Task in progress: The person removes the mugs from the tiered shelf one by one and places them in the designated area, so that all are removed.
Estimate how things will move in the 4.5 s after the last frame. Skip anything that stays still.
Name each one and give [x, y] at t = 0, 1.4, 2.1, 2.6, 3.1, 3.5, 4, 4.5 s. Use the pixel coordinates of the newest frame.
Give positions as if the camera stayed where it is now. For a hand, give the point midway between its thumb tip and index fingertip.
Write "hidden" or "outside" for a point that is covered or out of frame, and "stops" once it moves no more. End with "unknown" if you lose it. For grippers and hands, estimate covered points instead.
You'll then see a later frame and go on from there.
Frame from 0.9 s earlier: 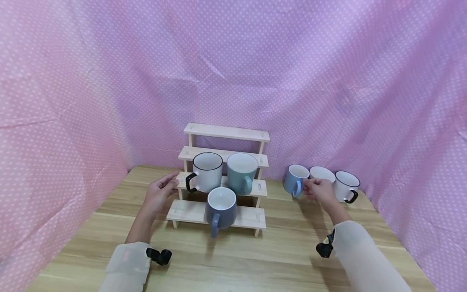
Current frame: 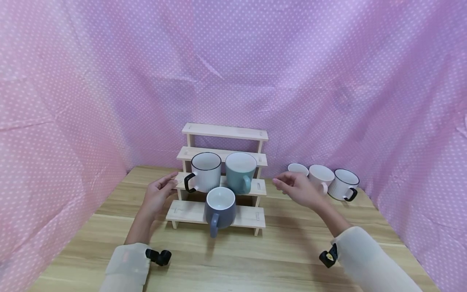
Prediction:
teal green mug: [240, 172] [240, 172] [242, 173] [248, 173] [254, 171] [264, 166] [285, 159] [306, 159]
right hand: [271, 184] [240, 188] [255, 183] [261, 184] [270, 183] [282, 180] [304, 176] [326, 178]

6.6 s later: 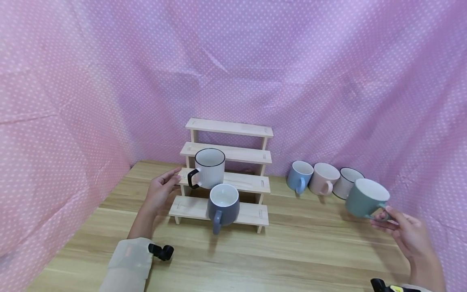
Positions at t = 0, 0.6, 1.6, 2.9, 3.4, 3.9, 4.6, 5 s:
teal green mug: [367, 198] [374, 207] stops
right hand: [386, 216] [392, 225] [390, 226] [383, 206] [340, 196] [304, 189] [260, 186] [245, 186]

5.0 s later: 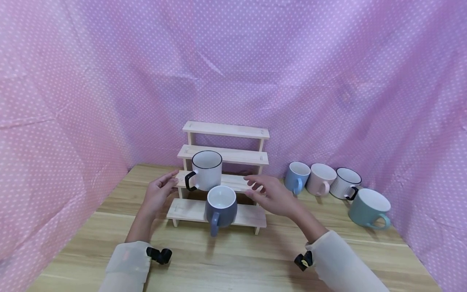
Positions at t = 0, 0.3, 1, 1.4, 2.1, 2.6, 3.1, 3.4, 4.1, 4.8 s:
right hand: [242, 188] [231, 186] [208, 188] [196, 188] [186, 190] [183, 194] [184, 195] [183, 191] [188, 194] [192, 187]

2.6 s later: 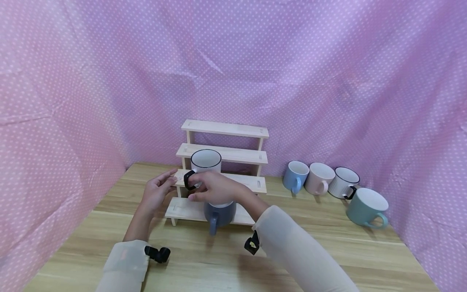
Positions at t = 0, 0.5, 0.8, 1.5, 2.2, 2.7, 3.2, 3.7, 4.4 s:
white mug with black rim and handle: [206, 167] [205, 167] [204, 167] [202, 167] [197, 168] [196, 167] [193, 167] [193, 166] [201, 159]
right hand: [182, 193] [182, 194] [182, 190] [186, 193] [191, 186] [194, 183] [197, 180] [203, 173] [215, 162]

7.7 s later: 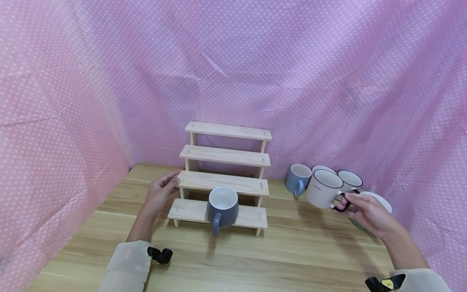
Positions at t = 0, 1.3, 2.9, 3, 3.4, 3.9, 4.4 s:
white mug with black rim and handle: [324, 188] [336, 207] [339, 211] stops
right hand: [346, 203] [355, 220] [353, 228] [355, 227] [352, 208] [325, 200] [293, 204]

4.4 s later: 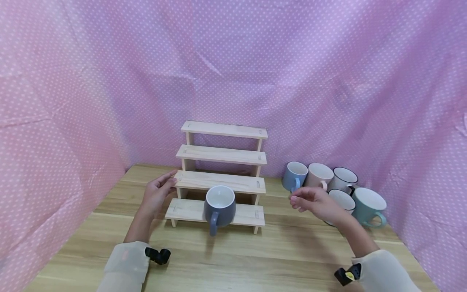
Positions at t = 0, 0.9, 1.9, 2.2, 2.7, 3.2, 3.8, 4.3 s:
slate gray mug: [220, 206] [220, 206] [220, 206] [220, 206] [220, 205] [221, 205] [227, 205] [242, 195]
right hand: [290, 202] [239, 227] [218, 237] [214, 238] [216, 231] [230, 221] [241, 216] [259, 210]

